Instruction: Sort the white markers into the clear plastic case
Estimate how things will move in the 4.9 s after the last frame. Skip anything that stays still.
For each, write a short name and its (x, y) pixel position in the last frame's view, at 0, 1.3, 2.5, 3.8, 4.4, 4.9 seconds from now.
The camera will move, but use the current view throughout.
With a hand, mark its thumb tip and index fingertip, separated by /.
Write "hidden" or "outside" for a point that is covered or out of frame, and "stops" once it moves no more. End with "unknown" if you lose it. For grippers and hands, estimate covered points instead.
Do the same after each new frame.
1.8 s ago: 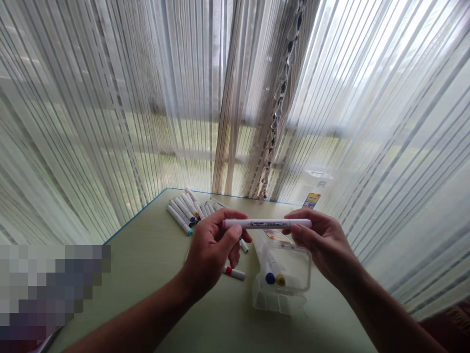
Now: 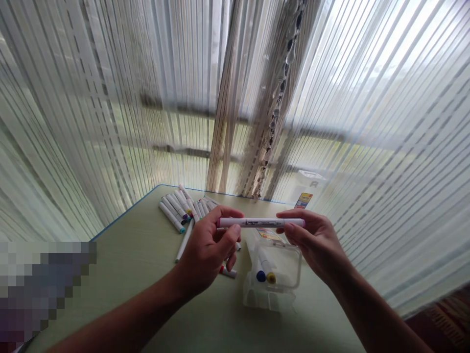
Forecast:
left hand: (242, 225)/(242, 219) (241, 221)/(240, 226) (239, 215)/(242, 220) (240, 219)/(245, 216) (240, 218)/(244, 215) (242, 221)/(244, 215)
right hand: (282, 226)/(278, 217) (279, 224)/(276, 223) (285, 216)/(274, 218) stops

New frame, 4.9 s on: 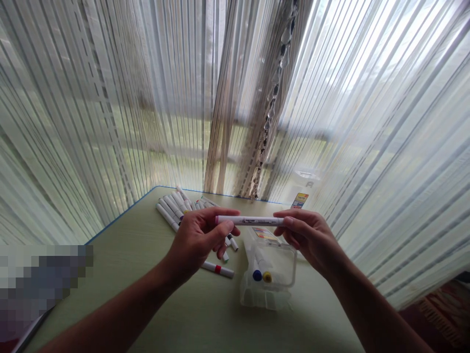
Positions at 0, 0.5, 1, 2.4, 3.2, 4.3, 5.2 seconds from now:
left hand: (237, 222)/(240, 216) (242, 224)/(239, 221) (239, 220)/(240, 219) (234, 218)/(242, 215) (235, 225)/(243, 215) (233, 226)/(242, 213) (226, 223)/(242, 214)
right hand: (282, 219)/(274, 217) (273, 229)/(271, 222) (278, 222)/(273, 218) (287, 219)/(280, 218) (287, 226)/(280, 215) (289, 226)/(280, 215) (294, 225)/(280, 214)

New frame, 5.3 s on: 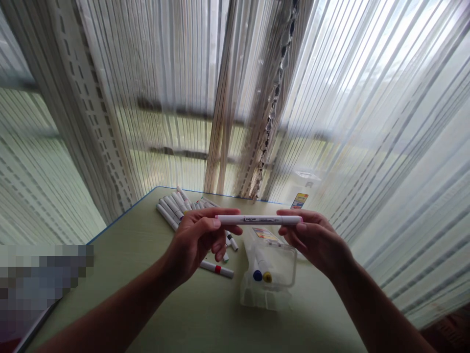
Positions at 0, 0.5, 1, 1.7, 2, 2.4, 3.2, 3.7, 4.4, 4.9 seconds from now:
white marker with pink ends: (258, 220) (260, 222) (260, 223) (262, 230) (261, 227) (262, 221) stops
left hand: (225, 224)/(241, 214) (222, 219)/(241, 215) (233, 222)/(242, 217) (246, 230)/(243, 229) (242, 226)/(244, 224) (231, 219)/(243, 216) (243, 224)/(242, 218) (243, 225)/(242, 221) (243, 226)/(241, 221) (234, 215)/(241, 217)
right hand: (293, 227)/(279, 214) (296, 221)/(282, 217) (292, 223)/(280, 219) (282, 228)/(282, 227) (285, 226)/(282, 225) (294, 220)/(286, 216) (288, 218)/(280, 214) (285, 219)/(280, 217) (286, 221)/(283, 218) (291, 213)/(279, 211)

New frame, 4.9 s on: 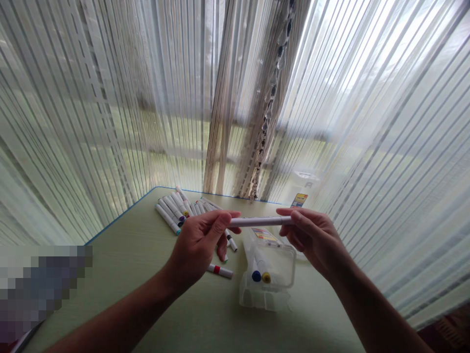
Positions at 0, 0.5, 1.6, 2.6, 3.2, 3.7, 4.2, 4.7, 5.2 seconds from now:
left hand: (233, 215)/(240, 217) (240, 223)/(239, 217) (243, 227)/(242, 226) (244, 231)/(243, 224) (241, 229)/(243, 225) (242, 229)/(243, 226) (241, 229)/(243, 226) (238, 224)/(242, 223) (242, 229)/(243, 227)
right hand: (290, 213)/(278, 212) (284, 222)/(279, 214) (283, 222)/(276, 223) (279, 226)/(277, 224) (281, 225)/(277, 222) (278, 226)/(276, 224) (280, 226)/(277, 224) (283, 225)/(277, 222) (280, 228)/(276, 224)

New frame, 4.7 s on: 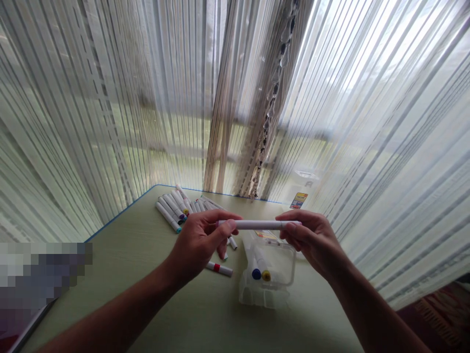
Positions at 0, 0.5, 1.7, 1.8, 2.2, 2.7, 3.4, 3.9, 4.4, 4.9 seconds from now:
left hand: (238, 222)/(242, 221) (242, 227)/(243, 225) (243, 228)/(242, 225) (243, 228)/(242, 225) (243, 228)/(242, 225) (243, 227)/(243, 225) (244, 229)/(243, 224) (230, 214)/(238, 213) (241, 225)/(239, 224) (238, 220)/(240, 219)

